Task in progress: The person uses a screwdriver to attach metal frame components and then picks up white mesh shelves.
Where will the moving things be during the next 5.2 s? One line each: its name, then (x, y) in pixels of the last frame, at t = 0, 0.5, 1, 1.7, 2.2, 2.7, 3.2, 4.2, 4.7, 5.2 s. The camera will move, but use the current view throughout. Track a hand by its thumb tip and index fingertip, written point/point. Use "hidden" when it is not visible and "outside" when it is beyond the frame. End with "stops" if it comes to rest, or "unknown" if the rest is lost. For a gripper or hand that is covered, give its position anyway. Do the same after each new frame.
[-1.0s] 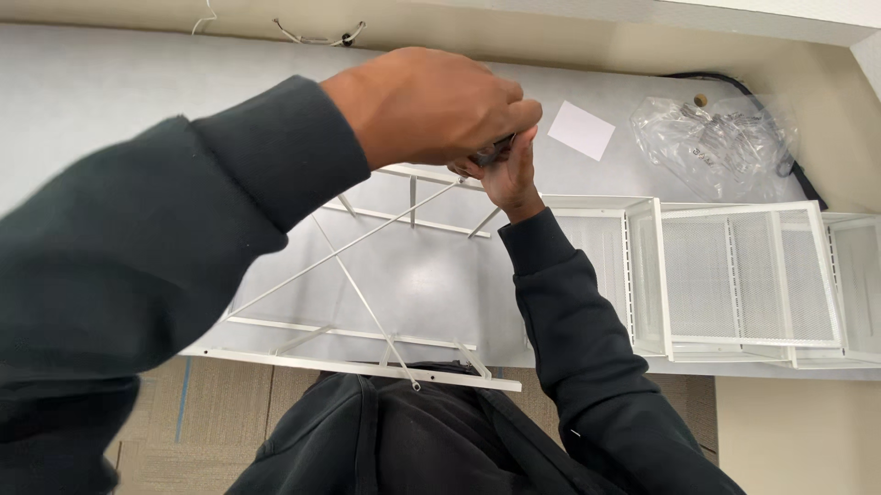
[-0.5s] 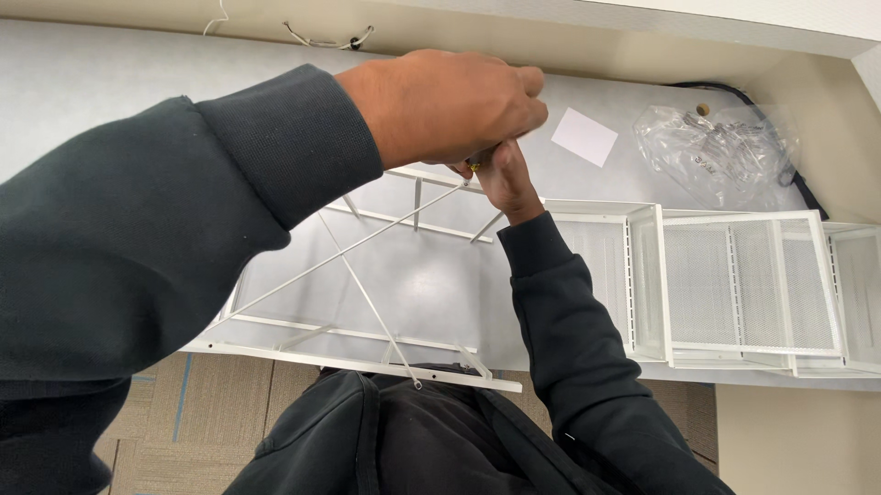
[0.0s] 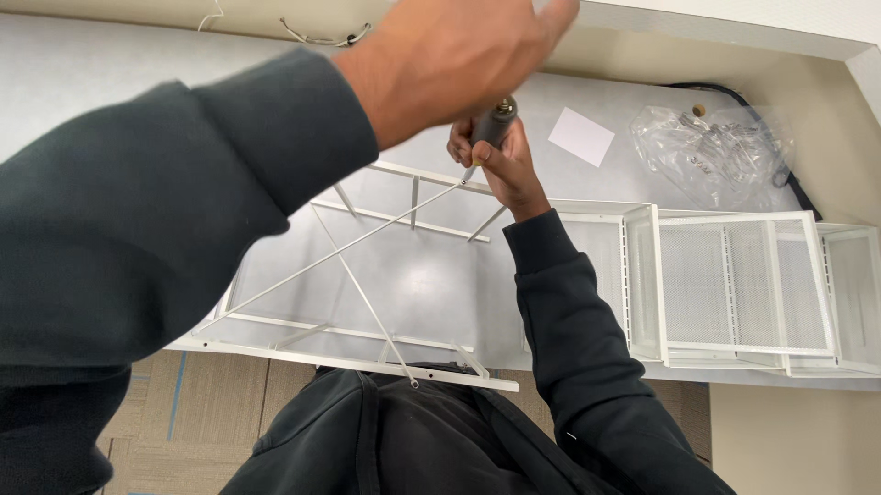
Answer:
gray-handled screwdriver: (487, 135) (485, 139) (483, 138) (479, 143) (483, 127) (492, 135) (487, 119) (513, 117) (491, 147) (456, 228)
left hand: (490, 31)/(513, 35) (461, 115)/(489, 114) (466, 110)/(497, 122) (500, 125)/(501, 112) (490, 92)/(536, 73) (471, 103)/(517, 111) (448, 50)/(470, 37) (470, 175)/(461, 171) (280, 172)/(270, 166) (115, 280)/(110, 276)
right hand: (472, 148)/(465, 125) (456, 134)/(462, 118) (455, 133)/(465, 110) (456, 139)/(467, 117) (461, 136)/(459, 125) (458, 134)/(471, 118) (458, 125)/(461, 118) (514, 92)/(511, 97) (530, 108)/(509, 103) (495, 189)/(474, 188)

